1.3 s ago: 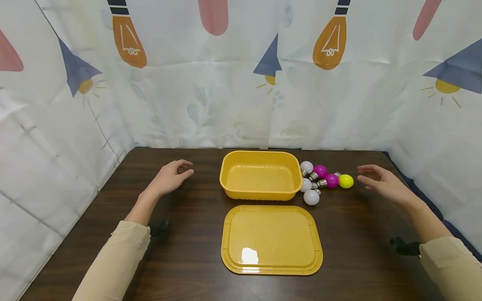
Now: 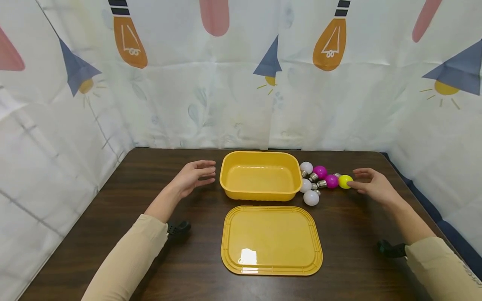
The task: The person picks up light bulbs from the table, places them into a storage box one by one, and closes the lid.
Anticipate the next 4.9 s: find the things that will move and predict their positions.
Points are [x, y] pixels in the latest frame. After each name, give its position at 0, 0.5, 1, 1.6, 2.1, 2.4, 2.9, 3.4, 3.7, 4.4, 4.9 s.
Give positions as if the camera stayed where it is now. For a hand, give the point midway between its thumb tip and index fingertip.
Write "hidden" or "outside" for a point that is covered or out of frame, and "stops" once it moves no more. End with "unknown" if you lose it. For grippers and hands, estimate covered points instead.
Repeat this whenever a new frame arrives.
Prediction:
yellow light bulb: [344, 181] [344, 181] [344, 180] [345, 181] [346, 179] [347, 176] [347, 173] [342, 169] [340, 169] [331, 165] [327, 164]
left hand: [205, 166] [213, 168] stops
right hand: [346, 177] [342, 177] [339, 178] [340, 179] [340, 176] [341, 174] [342, 171] [338, 168] [335, 166] [328, 164] [322, 161]

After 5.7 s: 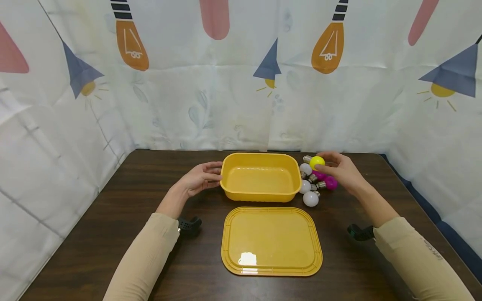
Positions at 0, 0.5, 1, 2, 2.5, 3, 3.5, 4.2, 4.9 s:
yellow light bulb: [316, 163] [309, 165] [304, 164] [289, 164] [282, 163] [274, 165] [270, 165] [265, 165] [257, 168]
right hand: [311, 161] [304, 163] [299, 162] [282, 163] [276, 163] [269, 164] [264, 164] [258, 165] [251, 168]

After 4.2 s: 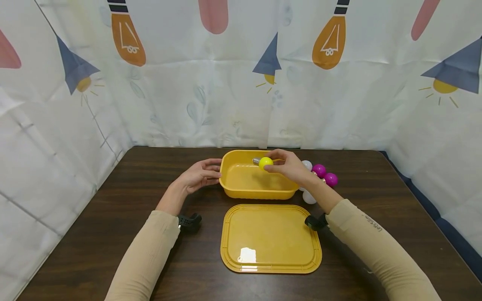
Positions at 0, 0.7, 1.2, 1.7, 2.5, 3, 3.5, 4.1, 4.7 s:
yellow light bulb: [264, 163] [257, 166] [252, 166] [248, 168] [241, 175] [239, 177] [238, 180] [237, 182] [234, 184]
right hand: [258, 163] [250, 166] [245, 166] [240, 168] [233, 175] [231, 177] [230, 180] [228, 183] [228, 184]

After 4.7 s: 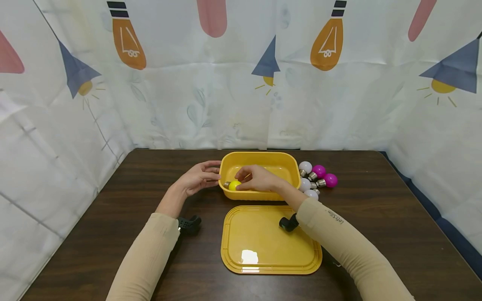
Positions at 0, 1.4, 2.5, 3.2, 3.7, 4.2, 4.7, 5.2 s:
right hand: [228, 185] [244, 172] [272, 160] [292, 159] [304, 159] [314, 161] [323, 162] [328, 164]

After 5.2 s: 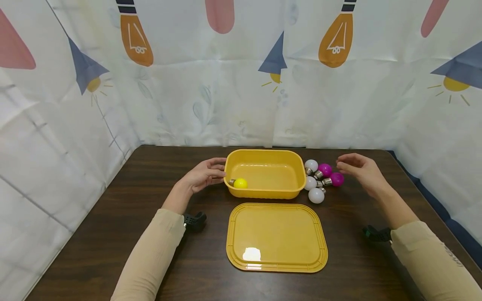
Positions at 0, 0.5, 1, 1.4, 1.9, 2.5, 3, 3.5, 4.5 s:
right hand: [334, 163] [335, 166] [334, 169] [331, 173] [330, 177] [329, 178] [328, 177] [330, 177] [333, 175]

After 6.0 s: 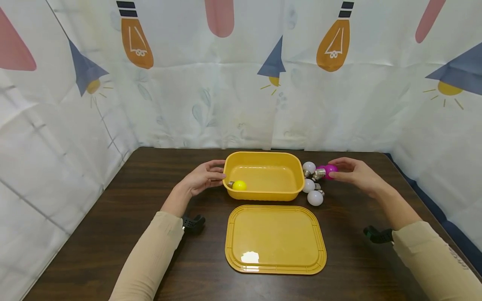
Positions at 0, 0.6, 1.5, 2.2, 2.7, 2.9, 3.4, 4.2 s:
magenta light bulb: [328, 172] [324, 168] [316, 166] [305, 163] [297, 163] [293, 164] [285, 166] [270, 167]
right hand: [325, 169] [319, 166] [311, 164] [300, 162] [290, 162] [287, 163] [278, 165] [263, 165]

